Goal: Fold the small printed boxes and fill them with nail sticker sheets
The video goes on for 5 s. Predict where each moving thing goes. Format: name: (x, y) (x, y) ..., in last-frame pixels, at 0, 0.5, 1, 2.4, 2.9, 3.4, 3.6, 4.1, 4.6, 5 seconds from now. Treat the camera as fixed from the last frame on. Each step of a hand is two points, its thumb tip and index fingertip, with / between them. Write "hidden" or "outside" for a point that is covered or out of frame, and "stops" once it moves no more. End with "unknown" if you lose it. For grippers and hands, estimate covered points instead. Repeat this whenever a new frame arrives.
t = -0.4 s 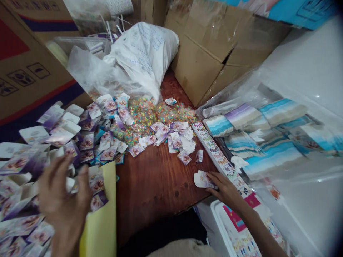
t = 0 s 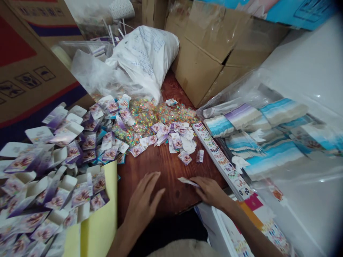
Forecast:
stack of flat purple printed boxes: (188, 182) (163, 178) (150, 184) (137, 179) (144, 180) (150, 175) (150, 177) (147, 173) (143, 176) (149, 182)
left hand: (161, 191)/(161, 174) (159, 173)/(157, 174) (138, 165)/(151, 175) (140, 185)/(138, 186) (141, 194)/(139, 184) (142, 179)/(143, 174) (144, 178)/(144, 174) (157, 185)/(151, 169) (147, 180)/(149, 172) (147, 193)/(149, 183)
right hand: (195, 187)/(189, 182) (173, 167)/(173, 174) (159, 167)/(161, 179) (159, 169)/(146, 178) (155, 172)/(153, 173) (162, 166)/(159, 164) (161, 168)/(158, 165) (156, 171)/(154, 167) (156, 170)/(156, 161) (158, 177)/(154, 169)

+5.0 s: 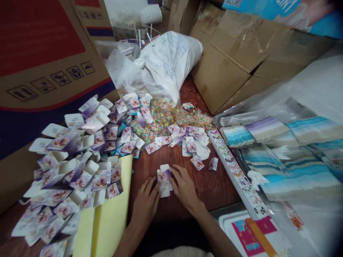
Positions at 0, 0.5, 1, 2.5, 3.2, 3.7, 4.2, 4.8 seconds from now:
stack of flat purple printed boxes: (165, 181) (165, 183) (159, 185) (159, 185) (159, 185) (162, 183) (164, 183) hidden
small purple printed box: hidden hidden (169, 193) (163, 176) (133, 155) hidden hidden hidden
left hand: (158, 192)/(160, 182) (159, 192)/(161, 181) (167, 183)/(176, 186) (163, 183)/(160, 168) (135, 161)/(131, 148) (112, 158)/(106, 147) (161, 192)/(165, 187) (162, 181)/(166, 176)
right hand: (170, 177)/(167, 169) (164, 177)/(165, 174) (171, 178)/(171, 182) (169, 168)/(167, 166) (169, 168)/(163, 160) (164, 183)/(163, 173) (166, 176)/(166, 177) (167, 181)/(166, 169)

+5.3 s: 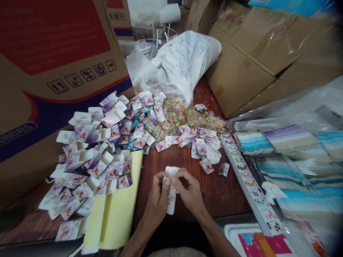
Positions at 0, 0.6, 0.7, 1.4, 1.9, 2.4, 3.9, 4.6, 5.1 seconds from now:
stack of flat purple printed boxes: hidden (176, 188) (176, 188) (176, 188) (170, 184) (174, 184) (180, 193) stops
small purple printed box: (171, 187) (171, 174) (172, 175) (168, 172) (79, 119) (86, 118) stops
small purple printed box: hidden hidden hidden hidden hidden hidden (173, 183) (175, 173) (172, 173)
left hand: (165, 179)/(166, 174) (171, 184)/(168, 167) (170, 184)/(169, 169) (163, 179)/(163, 161) (92, 127)/(85, 121) (169, 195)/(173, 189) (166, 175)/(168, 172) (173, 182)/(173, 166) (171, 183)/(171, 167)
right hand: (173, 179)/(173, 181) (176, 179)/(174, 173) (178, 175)/(175, 170) (182, 174)/(176, 165) (169, 184)/(167, 171) (175, 181)/(170, 172) (175, 180)/(174, 181) (181, 174)/(178, 169) (179, 181)/(174, 170)

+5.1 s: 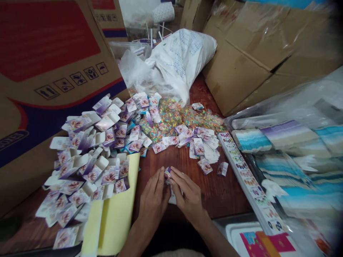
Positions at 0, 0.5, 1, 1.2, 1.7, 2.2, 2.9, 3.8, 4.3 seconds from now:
stack of flat purple printed boxes: (173, 196) (172, 190) (170, 190) (172, 188) (172, 200) (172, 200) (172, 200) (172, 200) (169, 193)
small purple printed box: (168, 176) (61, 117) (80, 123) (80, 123) (80, 123) (80, 123) (80, 123) (80, 123) hidden
small purple printed box: hidden hidden hidden hidden (172, 200) (174, 181) (175, 178) (168, 178) (82, 124)
left hand: (167, 186)/(166, 169) (80, 128)/(64, 120) (139, 167)/(140, 157) (166, 194)/(169, 190) (173, 188)/(184, 193) (169, 177)/(168, 169) (174, 188)/(168, 169) (169, 188)/(166, 172) (96, 134)/(77, 127)
right hand: (175, 183)/(169, 172) (171, 187)/(171, 175) (172, 188)/(173, 176) (172, 188)/(175, 178) (176, 184)/(175, 189) (176, 185)/(178, 171) (178, 182)/(184, 170) (173, 184)/(167, 174) (171, 191)/(172, 178)

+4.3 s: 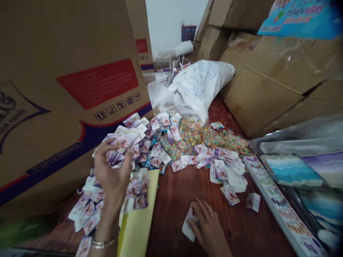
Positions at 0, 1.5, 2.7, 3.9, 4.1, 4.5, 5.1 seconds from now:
stack of flat purple printed boxes: (191, 221) (196, 226) (196, 226) (196, 226) (196, 226) (196, 226) (191, 220)
small purple printed box: hidden (198, 250) (191, 202) (193, 199) (189, 199) (165, 189) (118, 179)
left hand: (132, 151)/(121, 145) (197, 242)/(207, 235) (188, 199)/(185, 193) (187, 209)/(187, 191) (184, 210)/(184, 192) (163, 196)/(162, 181) (131, 177)/(129, 174)
right hand: (190, 219)/(191, 203) (195, 221)/(195, 227) (196, 213)/(197, 196) (199, 195)/(194, 191) (196, 205)/(190, 194) (193, 207)/(189, 189) (196, 217)/(197, 202)

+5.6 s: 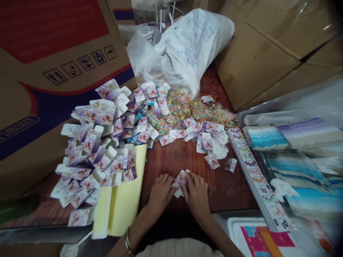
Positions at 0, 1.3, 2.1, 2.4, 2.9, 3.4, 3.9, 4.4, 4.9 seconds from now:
small purple printed box: hidden (177, 169) (176, 167) (178, 169) (173, 169) (175, 170) (105, 156) (101, 144) (110, 148)
left hand: (176, 186)/(174, 184) (169, 167)/(169, 157) (175, 176)/(172, 159) (176, 176)/(174, 159) (173, 176)/(170, 160) (172, 178)/(171, 161) (115, 157)/(93, 150) (109, 153)/(101, 148) (172, 185)/(174, 181)
right hand: (182, 182)/(184, 174) (179, 177)/(183, 163) (180, 172)/(181, 169) (184, 165)/(180, 160) (177, 169)/(173, 163) (179, 170)/(175, 163) (184, 177)/(183, 166) (178, 184)/(181, 174) (178, 185)/(182, 176)

